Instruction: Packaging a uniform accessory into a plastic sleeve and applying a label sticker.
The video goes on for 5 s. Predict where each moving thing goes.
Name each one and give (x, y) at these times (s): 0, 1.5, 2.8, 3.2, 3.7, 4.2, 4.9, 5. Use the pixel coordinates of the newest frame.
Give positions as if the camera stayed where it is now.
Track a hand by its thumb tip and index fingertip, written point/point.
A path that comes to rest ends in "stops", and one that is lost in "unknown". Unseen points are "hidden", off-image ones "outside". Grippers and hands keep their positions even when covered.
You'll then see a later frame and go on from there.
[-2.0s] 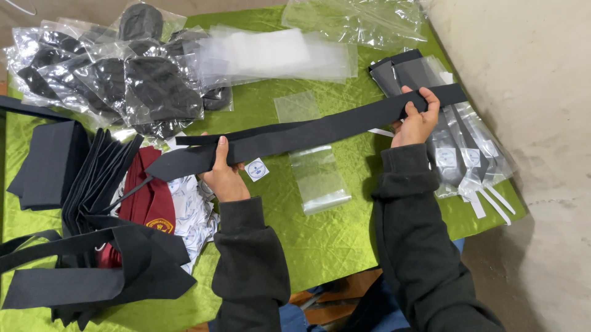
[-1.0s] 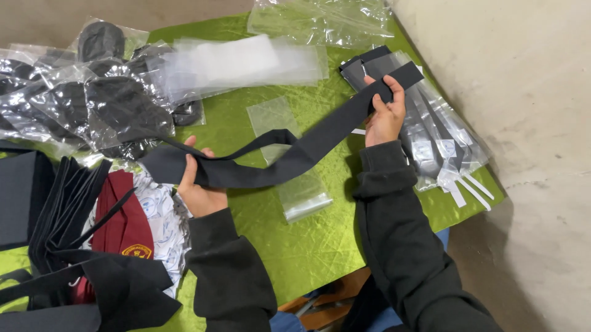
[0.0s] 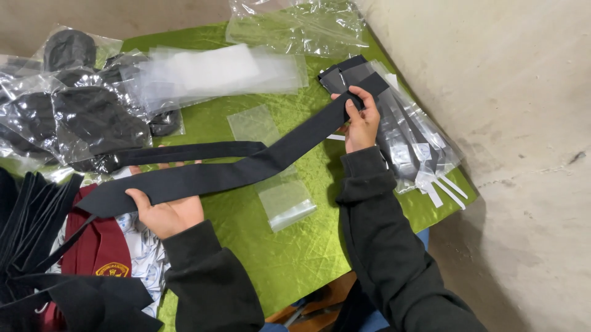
black necktie: (254, 168) (237, 162) (237, 163) (262, 144) (272, 151) (256, 155) (252, 174) (254, 163)
left hand: (128, 187)/(134, 166) (290, 170)/(268, 142) (204, 156)/(186, 143) (186, 163)/(186, 165) (195, 159)/(194, 150) (295, 173)/(276, 167) (249, 164)/(246, 147) (230, 168)/(235, 141)
right hand: (348, 103)/(352, 88) (323, 130)/(312, 105) (298, 136)/(294, 143) (355, 104)/(332, 96) (351, 109)/(330, 99) (336, 110)/(313, 95) (327, 118)/(301, 122) (338, 111)/(313, 112)

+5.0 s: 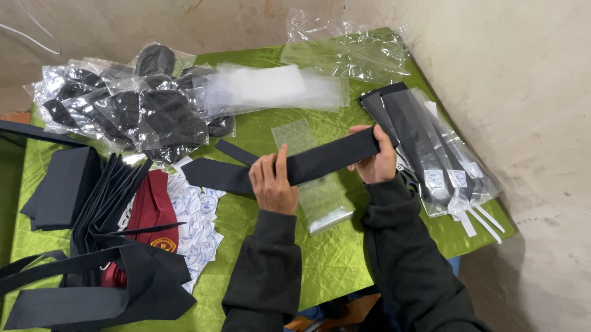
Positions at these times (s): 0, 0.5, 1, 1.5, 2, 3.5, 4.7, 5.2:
black necktie: (295, 169) (313, 171) (306, 169) (299, 174) (302, 161) (299, 174) (315, 153) (358, 142)
left hand: (274, 170)/(283, 146) (262, 183)/(262, 140) (344, 190)/(344, 176) (307, 174)/(278, 142) (271, 159)/(281, 170) (284, 158)/(279, 144) (220, 162)/(228, 146) (224, 157)/(210, 157)
right hand: (379, 130)/(355, 129) (356, 138)/(349, 116) (365, 132)/(354, 139) (348, 155)/(350, 166) (377, 133)/(369, 132) (363, 166)/(352, 154) (435, 118)/(415, 107) (508, 102)/(491, 80)

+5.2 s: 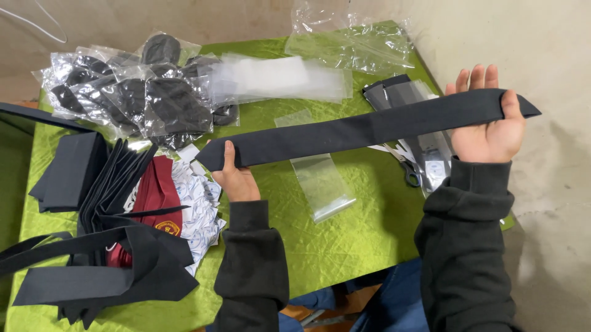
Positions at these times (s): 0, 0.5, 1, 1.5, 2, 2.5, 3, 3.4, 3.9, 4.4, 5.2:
black necktie: (360, 130) (358, 119) (333, 113) (288, 133) (276, 154) (279, 153) (285, 155) (297, 157) (303, 161) (305, 161) (315, 120)
left hand: (228, 144)/(215, 145) (244, 151)/(215, 143) (333, 167)/(282, 134) (205, 136)/(230, 98) (221, 130)/(265, 91) (212, 114)/(237, 92) (259, 145)/(258, 125) (266, 150)/(265, 135) (272, 155)/(276, 139) (275, 150)/(289, 143) (327, 167)/(306, 139)
right hand: (510, 91)/(493, 69) (484, 20)/(463, 2) (413, 18)/(384, 12) (388, 102)/(364, 90) (349, 147)/(348, 136) (306, 190)/(318, 194) (323, 162)/(310, 146) (308, 176)/(298, 165) (300, 173)/(298, 173) (331, 326)/(320, 313) (312, 122)/(313, 120)

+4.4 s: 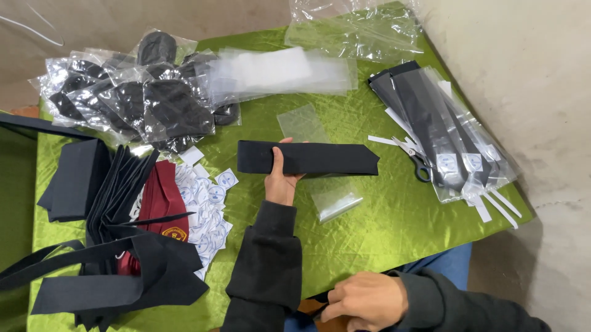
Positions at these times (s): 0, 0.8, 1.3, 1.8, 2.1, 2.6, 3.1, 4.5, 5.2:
black necktie: (307, 158) (316, 115) (337, 130) (330, 129) (326, 129) (330, 125) (299, 141) (296, 143) (308, 136)
left hand: (276, 148)/(291, 139) (330, 164)/(308, 134) (316, 178)/(315, 170) (287, 162)/(275, 137) (275, 153)/(264, 140) (246, 145)/(261, 142) (288, 144)/(282, 130) (287, 141)/(278, 129) (271, 144)/(243, 150)
right hand: (339, 328)/(327, 313) (314, 118)/(314, 116) (387, 93)/(372, 87) (400, 87)/(388, 98) (401, 87)/(391, 93) (367, 97)/(353, 93) (326, 130)/(321, 117) (324, 129)/(316, 130) (340, 127)/(335, 121)

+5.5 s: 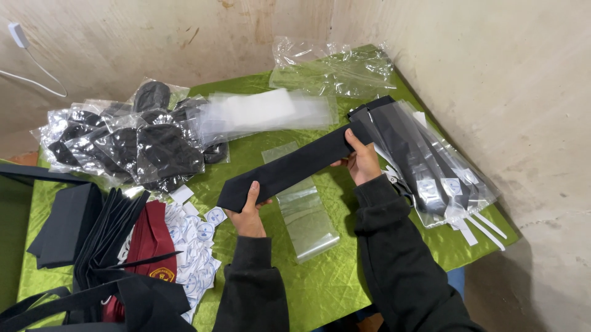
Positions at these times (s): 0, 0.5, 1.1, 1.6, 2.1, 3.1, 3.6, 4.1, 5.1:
black necktie: (295, 165) (304, 162) (297, 165) (271, 180) (267, 185) (307, 161) (297, 169) (281, 172) (302, 208)
left hand: (258, 182)/(239, 183) (237, 186)/(258, 177) (242, 184)/(262, 180) (277, 188)/(269, 174) (232, 183)/(240, 171) (271, 189)/(266, 179) (290, 194)/(286, 181) (248, 182)/(252, 180) (276, 184)/(280, 189)
right hand: (347, 134)/(340, 135) (340, 128)/(326, 142) (340, 133)/(328, 139) (308, 162)/(309, 158) (303, 172)/(303, 174) (325, 149)/(326, 139) (311, 155)/(308, 149) (324, 145)/(321, 148) (285, 190)/(280, 178)

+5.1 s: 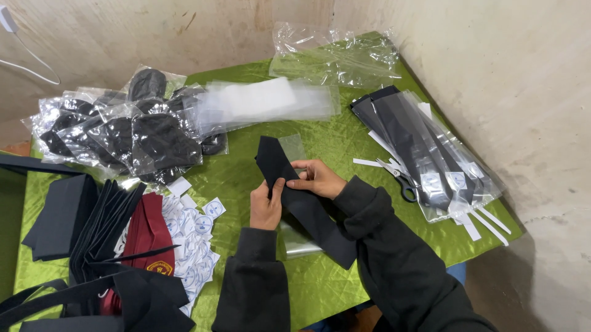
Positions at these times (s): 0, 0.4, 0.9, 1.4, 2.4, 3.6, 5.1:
black necktie: (303, 203) (306, 196) (311, 190) (308, 193) (315, 196) (308, 207) (308, 210)
clear plastic sleeve: (295, 198) (295, 198) (295, 198) (295, 198) (293, 199) (274, 171) (274, 171)
left hand: (277, 178)/(281, 183) (219, 198)/(205, 184) (212, 207)/(203, 188) (217, 206)/(200, 190) (274, 150)/(272, 152) (275, 174)/(274, 170) (280, 174)/(266, 159)
right hand: (286, 184)/(280, 171) (293, 179)/(290, 169) (293, 169)/(291, 167) (287, 170)/(288, 165) (291, 168)/(292, 162) (290, 171)/(284, 160) (285, 166)/(297, 176)

